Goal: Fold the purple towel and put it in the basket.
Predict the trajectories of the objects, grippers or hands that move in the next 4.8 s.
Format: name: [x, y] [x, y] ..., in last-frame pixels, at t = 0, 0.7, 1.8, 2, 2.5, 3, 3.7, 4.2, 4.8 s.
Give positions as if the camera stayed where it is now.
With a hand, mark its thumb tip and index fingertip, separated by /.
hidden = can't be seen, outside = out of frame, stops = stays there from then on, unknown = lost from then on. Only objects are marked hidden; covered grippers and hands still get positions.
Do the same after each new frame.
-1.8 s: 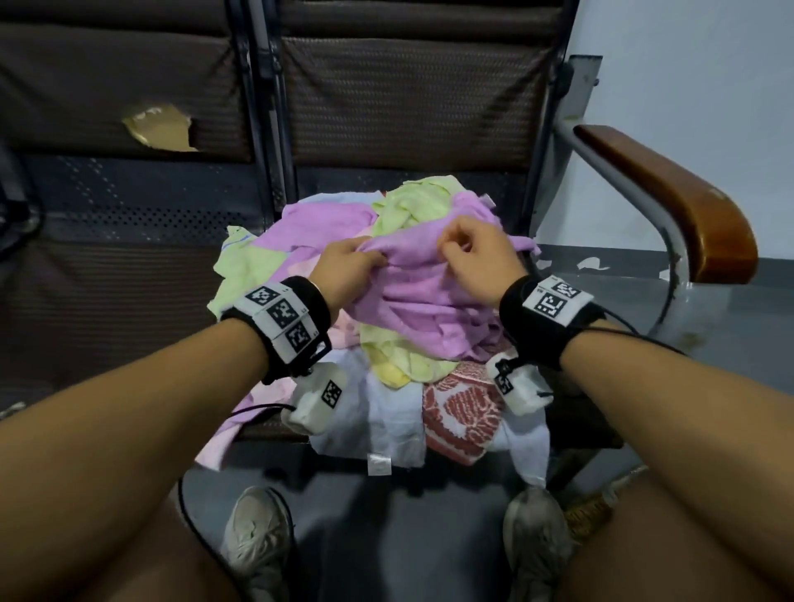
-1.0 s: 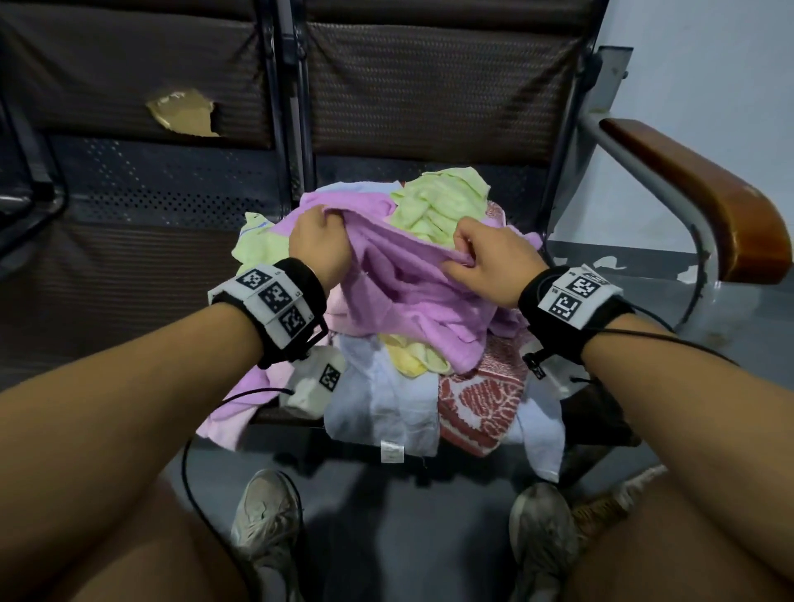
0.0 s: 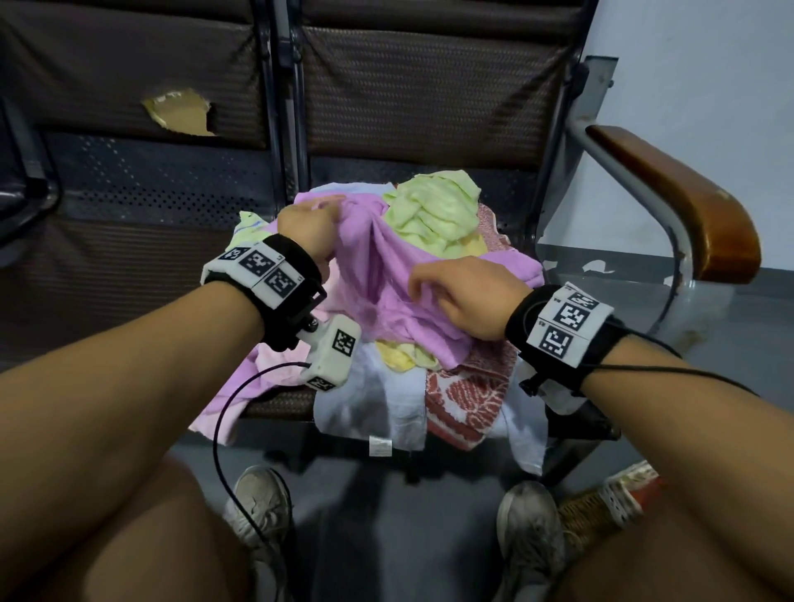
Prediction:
purple towel: [395, 279] [398, 285] [403, 277] [410, 279] [419, 271] [462, 194] [439, 222] [456, 228] [476, 51]
left hand: [342, 211]/[344, 206] [324, 192]/[337, 206] [281, 213]/[298, 198] [297, 217]/[306, 203] [280, 238]/[305, 245] [309, 99]/[288, 95] [423, 28]/[436, 64] [423, 116]/[460, 102] outside
right hand: [443, 292]/[414, 293] [420, 294]/[419, 310] [488, 275]/[494, 301] [503, 269]/[501, 290] [546, 240]/[529, 239] [603, 70]/[605, 104] [510, 60]/[496, 82] [509, 110]/[467, 90] outside

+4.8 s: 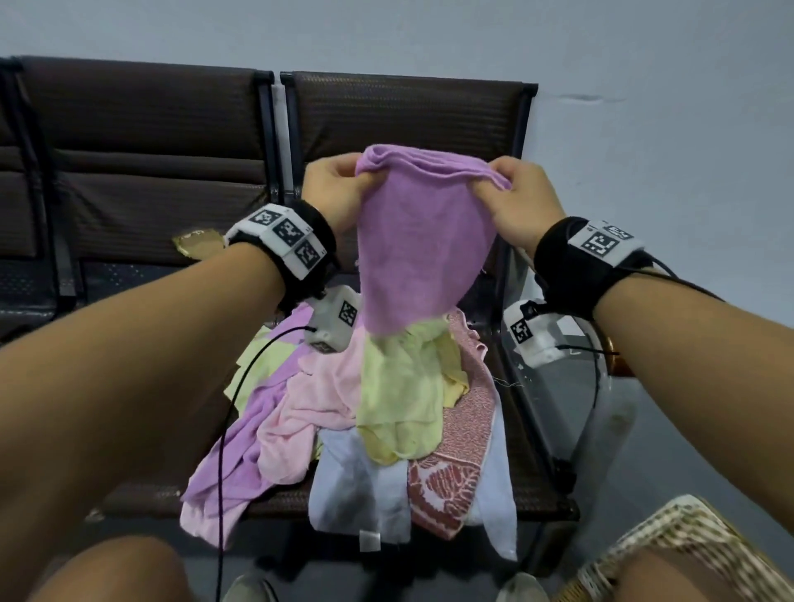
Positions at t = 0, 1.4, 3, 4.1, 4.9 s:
purple towel: [422, 236] [405, 398] [429, 408] outside outside
left hand: [389, 176]/[394, 171] [380, 381]/[384, 379] [424, 374]/[414, 357] unknown
right hand: [474, 175]/[468, 188] [420, 407]/[423, 405] [418, 382]/[411, 366] outside outside

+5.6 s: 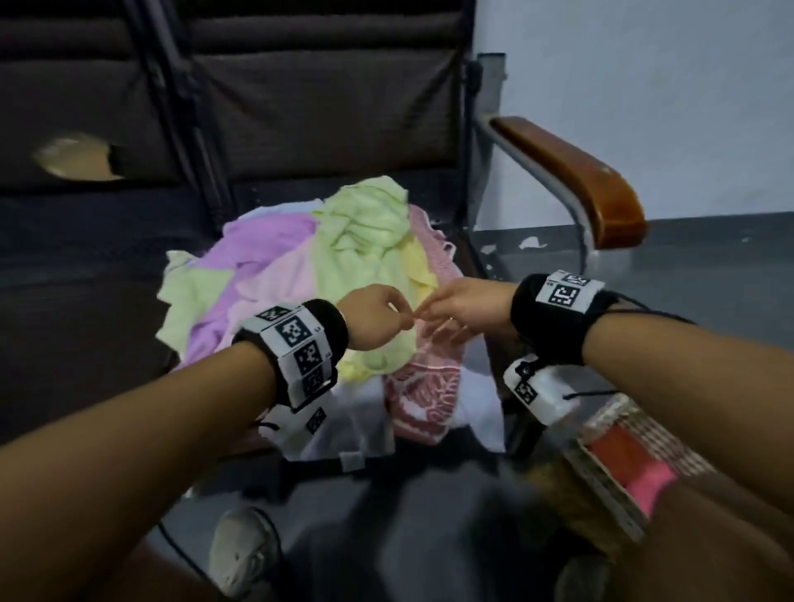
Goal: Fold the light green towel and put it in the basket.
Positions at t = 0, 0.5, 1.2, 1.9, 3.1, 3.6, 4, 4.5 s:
light green towel: [362, 254] [340, 267] [303, 307] [311, 306] [310, 324] [304, 333] [310, 312] [301, 322]
left hand: [413, 319]/[412, 320] [354, 305]/[344, 308] [288, 263]/[284, 277] [306, 322]/[312, 293] [308, 296]/[332, 296] [334, 309]/[317, 311] [257, 278]/[277, 251] [252, 250]/[266, 229]
right hand: [422, 316]/[416, 322] [378, 309]/[389, 297] [332, 315]/[319, 267] [358, 298]/[342, 290] [364, 319]/[379, 309] [346, 276]/[348, 268] [384, 269]/[406, 266] [343, 296]/[318, 291]

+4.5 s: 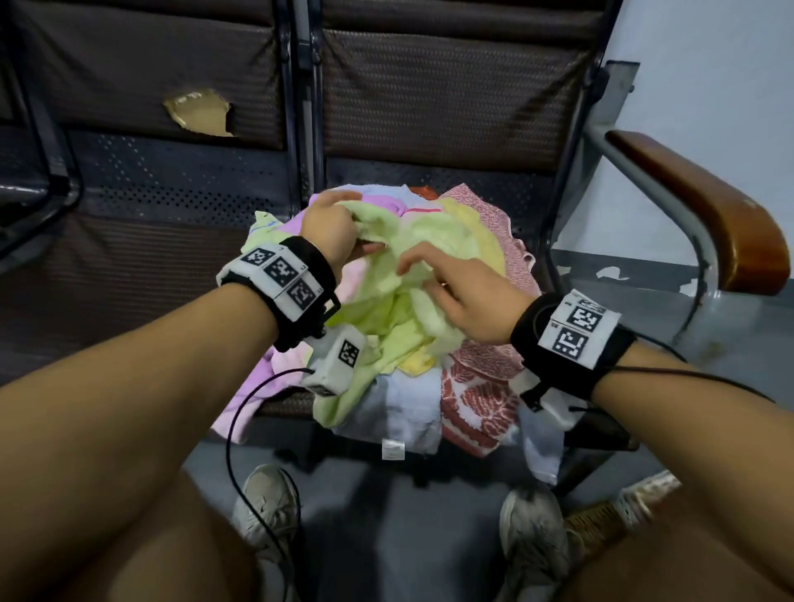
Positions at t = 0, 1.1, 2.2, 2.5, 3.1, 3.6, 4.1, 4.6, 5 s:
light green towel: [395, 298] [415, 291] [433, 292] [444, 301] [444, 297] [436, 268] [445, 236] [487, 198] [461, 250]
left hand: [347, 221]/[364, 203] [326, 209]/[346, 187] [334, 222]/[346, 216] [339, 253]/[353, 247] [358, 264]/[360, 247] [319, 191]/[321, 189] [322, 117]/[309, 107] outside/[323, 24] [497, 63]/[493, 92]
right hand: [427, 284]/[405, 273] [438, 214]/[455, 246] [486, 291]/[517, 303] [522, 281]/[535, 295] [529, 266]/[551, 292] [527, 256]/[545, 270] [612, 146]/[572, 134] [645, 15]/[638, 72] [514, 29]/[498, 69]

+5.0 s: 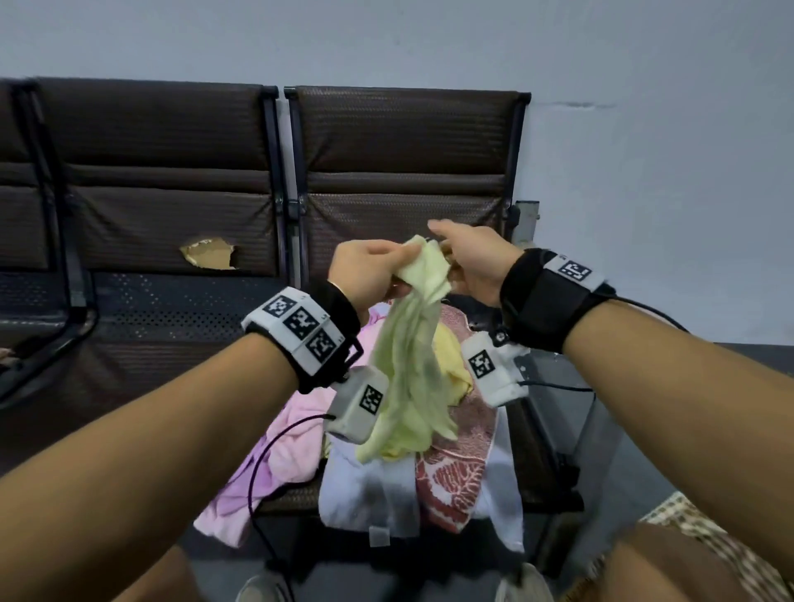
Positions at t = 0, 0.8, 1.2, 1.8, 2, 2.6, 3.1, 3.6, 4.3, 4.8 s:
light green towel: [411, 360] [414, 342] [416, 245] [399, 411] [400, 410] [391, 395] [389, 387] [396, 415] [412, 398] [536, 404]
left hand: [417, 248]/[418, 262] [386, 244]/[390, 259] [376, 166]/[382, 165] [361, 432]/[365, 431] [366, 401]/[368, 402] [354, 369]/[352, 361] [355, 413]/[359, 401] [355, 380]/[339, 399] [397, 376]/[390, 363] [520, 450]/[519, 431]
right hand: [425, 230]/[420, 248] [448, 269]/[453, 268] [467, 177]/[447, 170] [443, 426]/[442, 435] [441, 401]/[438, 401] [417, 366]/[416, 364] [428, 409]/[413, 400] [425, 392]/[424, 390] [406, 381]/[409, 344] [557, 369]/[546, 363]

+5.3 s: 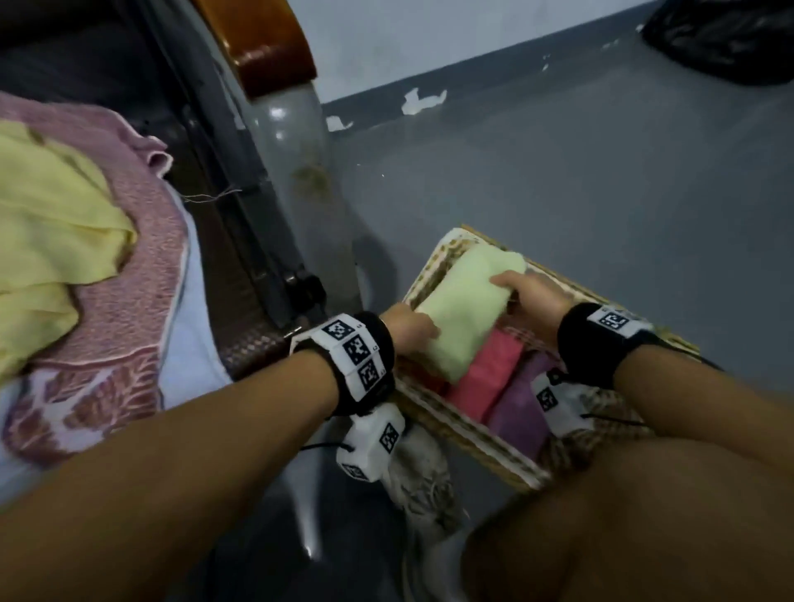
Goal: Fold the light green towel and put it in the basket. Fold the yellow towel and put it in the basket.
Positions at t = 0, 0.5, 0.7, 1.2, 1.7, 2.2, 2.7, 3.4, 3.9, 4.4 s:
light green towel: [466, 308] [448, 344] [447, 341] [423, 343] [423, 343] hidden hidden hidden hidden hidden
yellow towel: [52, 236] [52, 236] [52, 236] [52, 236] [52, 236] [69, 248] outside outside outside outside
left hand: [441, 329]/[422, 329] [440, 341]/[429, 345] [451, 324]/[433, 328] [286, 274]/[300, 270] outside outside outside outside outside outside
right hand: [491, 280]/[485, 285] [457, 323]/[456, 323] [459, 314]/[465, 322] [282, 254]/[279, 276] outside [9, 264]/[17, 251] outside outside outside outside

